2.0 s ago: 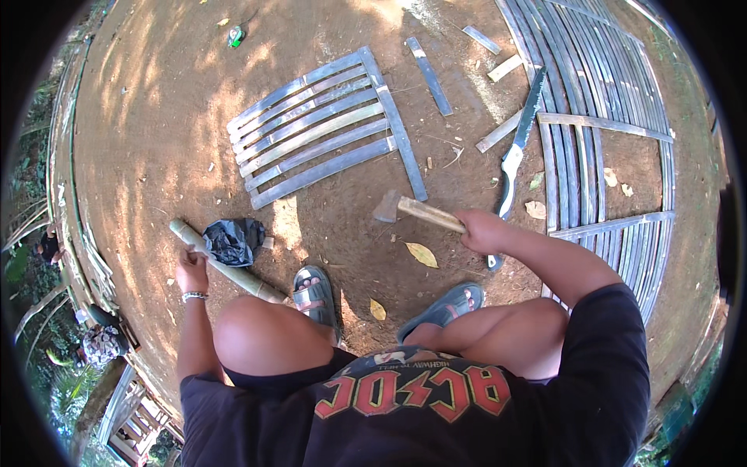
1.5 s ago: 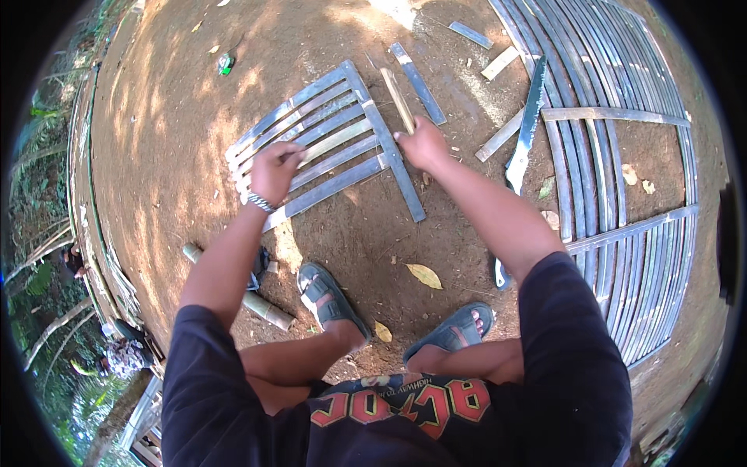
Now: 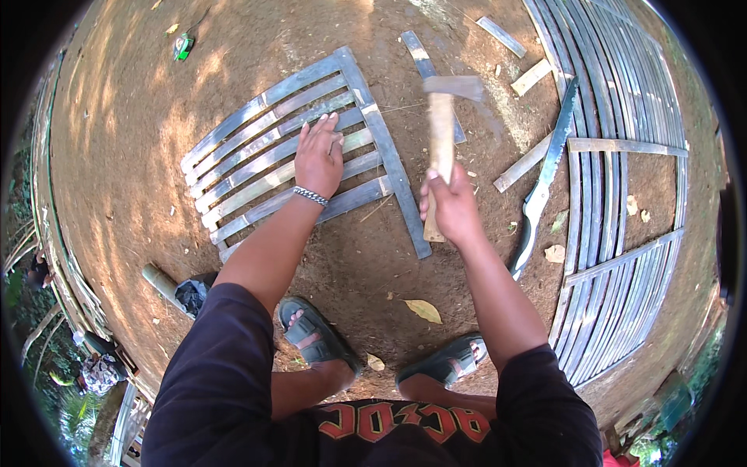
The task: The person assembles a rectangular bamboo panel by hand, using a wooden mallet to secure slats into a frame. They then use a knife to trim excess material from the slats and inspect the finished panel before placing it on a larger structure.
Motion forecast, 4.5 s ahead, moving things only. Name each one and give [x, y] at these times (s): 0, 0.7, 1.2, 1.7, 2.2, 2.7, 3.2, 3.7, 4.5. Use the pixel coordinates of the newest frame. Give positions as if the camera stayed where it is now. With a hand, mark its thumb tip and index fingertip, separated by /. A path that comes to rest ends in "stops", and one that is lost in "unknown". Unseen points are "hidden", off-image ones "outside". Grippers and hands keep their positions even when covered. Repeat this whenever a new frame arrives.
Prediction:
hatchet with wooden handle: [441, 138] [407, 154] [484, 139] [430, 135] [436, 133] [433, 143] [433, 146] [443, 173] [436, 199]
left hand: [337, 140]/[338, 121] [335, 140]/[334, 140] [334, 141]/[335, 138] [336, 139]/[338, 137] [199, 181]/[198, 184] [197, 179]/[196, 182] [195, 178]/[194, 179] [358, 107]/[354, 102] [354, 127]/[351, 117]
right hand: [427, 172]/[427, 170] [408, 193]/[409, 195] [458, 166]/[457, 164] [405, 171]/[415, 169] [416, 172]/[424, 156] [407, 175]/[417, 162] [407, 177]/[419, 162] [423, 220]/[432, 200] [423, 248]/[428, 227]

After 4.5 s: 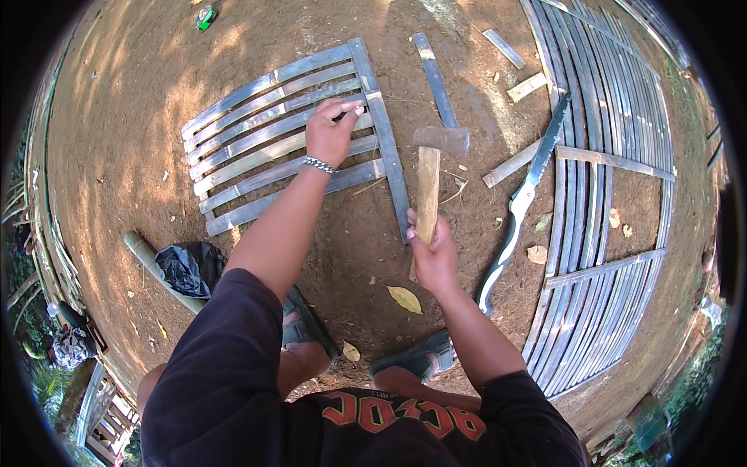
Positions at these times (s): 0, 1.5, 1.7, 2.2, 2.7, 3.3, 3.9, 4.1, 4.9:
hatchet with wooden handle: [428, 187] [418, 156] [413, 148] [423, 150] [442, 162] [415, 155] [440, 169] [443, 150] [477, 179]
left hand: [359, 110]/[358, 102] [380, 120]/[378, 119] [380, 121]/[378, 119] [380, 120]/[378, 120] [370, 120]/[374, 109] [401, 73]/[407, 49] unknown
right hand: [411, 232]/[417, 214] [419, 199]/[430, 176] [421, 195]/[430, 170] [422, 193]/[428, 163] [436, 211]/[449, 184] [421, 202]/[430, 177] [432, 195]/[433, 169] [432, 194]/[436, 168] [430, 194]/[437, 181]

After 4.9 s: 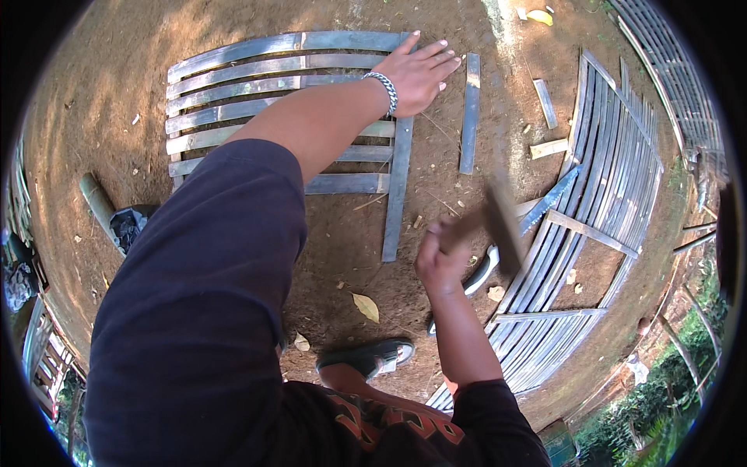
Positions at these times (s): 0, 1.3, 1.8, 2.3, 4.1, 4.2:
hatchet with wooden handle: [473, 224] [470, 201] [433, 256] [377, 276] [328, 218] [327, 218]
left hand: [438, 81]/[457, 58] [435, 76]/[452, 52] [321, 72]/[329, 37] [137, 235]/[136, 230] [272, 267]/[290, 237] [276, 271]/[296, 240]
right hand: [423, 223]/[433, 212] [420, 224]/[429, 213] [429, 298]/[437, 288] [387, 316]/[394, 305] [285, 275]/[301, 266] [284, 275]/[300, 266]

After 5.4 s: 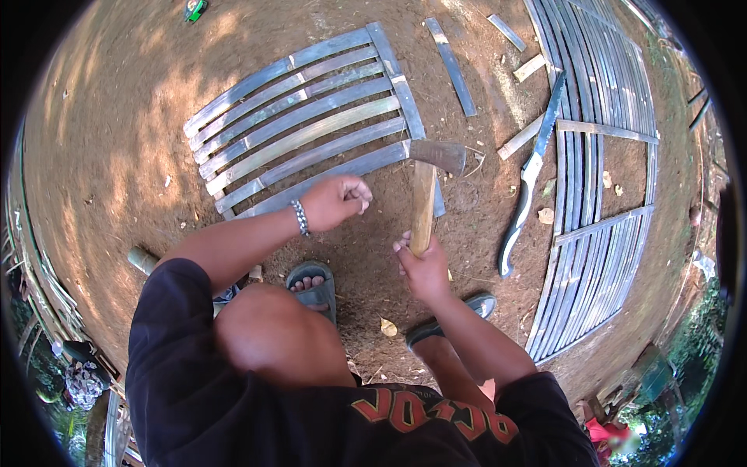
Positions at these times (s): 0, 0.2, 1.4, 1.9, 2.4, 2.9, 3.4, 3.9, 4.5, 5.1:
hatchet with wooden handle: [424, 195] [436, 200] [429, 108] [425, 83] [422, 85] [430, 79] [435, 83] [421, 86] [450, 92] [456, 86]
left hand: [363, 204]/[365, 201] [374, 146]/[372, 145] [391, 63]/[389, 62] [388, 63]/[390, 61] [390, 64]/[392, 62] [389, 65]/[392, 62] [378, 29]/[378, 17] [397, 19]/outside stops
right hand: [396, 245]/[404, 238] [405, 249]/[415, 242] [423, 157]/[434, 137] [420, 128]/[437, 107] [424, 131]/[436, 103] [424, 130]/[437, 106] [433, 138]/[447, 110] [426, 136]/[439, 109] [428, 139]/[443, 118] [429, 129]/[439, 117]

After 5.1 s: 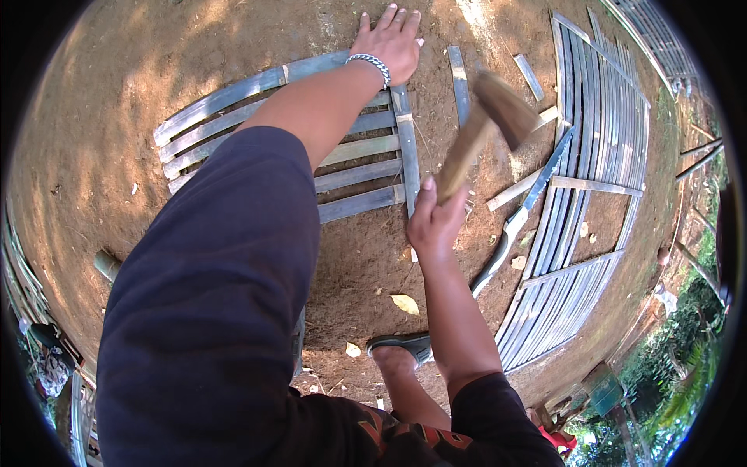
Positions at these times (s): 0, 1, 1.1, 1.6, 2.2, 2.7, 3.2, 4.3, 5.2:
hatchet with wooden handle: [469, 140] [417, 139] [471, 153] [507, 183] [398, 146] [471, 240] [438, 283] [448, 275] [448, 275]
small slatted bamboo panel: [286, 142] [286, 142] [286, 142] [286, 142] [286, 142] [295, 131] [269, 160] [286, 128] [302, 125]
left hand: [423, 40]/[416, 13] [421, 36]/[415, 5] [423, 34]/[412, 2] [331, 197]/[338, 137] [312, 211]/[310, 155] [213, 195]/[184, 190] [143, 243]/[158, 209] [170, 328]/[158, 261] [149, 231]/[154, 201]
right hand: [429, 182]/[442, 169] [409, 192]/[424, 185] [423, 191]/[438, 185] [439, 185]/[463, 173] [403, 174]/[420, 170] [451, 258]/[469, 255] [437, 231]/[466, 212] [417, 220]/[434, 199] [463, 250]/[467, 248]

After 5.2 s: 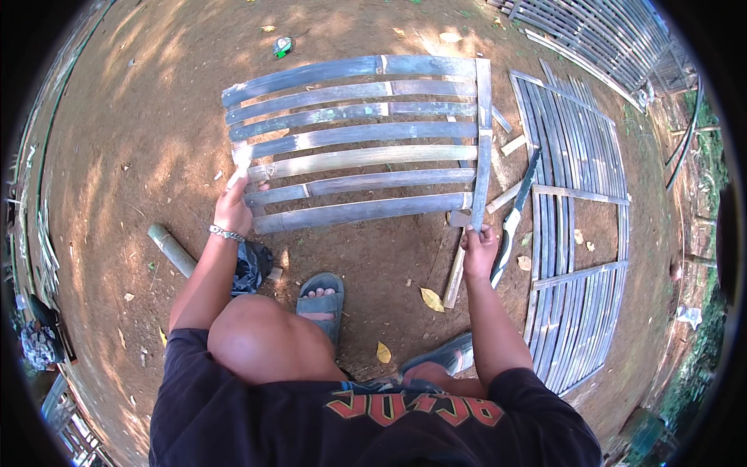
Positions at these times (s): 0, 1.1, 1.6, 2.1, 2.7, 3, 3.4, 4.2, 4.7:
small slatted bamboo panel: [362, 140] [345, 188] [398, 191] [467, 218] [479, 243] [477, 233] [469, 243] [441, 233] [448, 234]
short green bamboo pole: [177, 256] [177, 256] [177, 256] [177, 256] [177, 256] [177, 256] [177, 256] [158, 209] [377, 163]
left hand: [248, 178]/[255, 165] [253, 196]/[259, 203] [311, 246]/[319, 254] [335, 287]/[332, 300] [330, 332]/[319, 329] [305, 313]/[302, 307] [276, 284]/[271, 278] [197, 239]/[186, 233] [363, 205]/[356, 191]
right hand: [470, 227]/[473, 228] [431, 241]/[442, 244] [506, 200]/[521, 200] [581, 201]/[587, 196] [581, 211]/[582, 200] [567, 202]/[576, 186] [560, 205]/[570, 187] [541, 186]/[554, 166] [551, 192]/[572, 185]

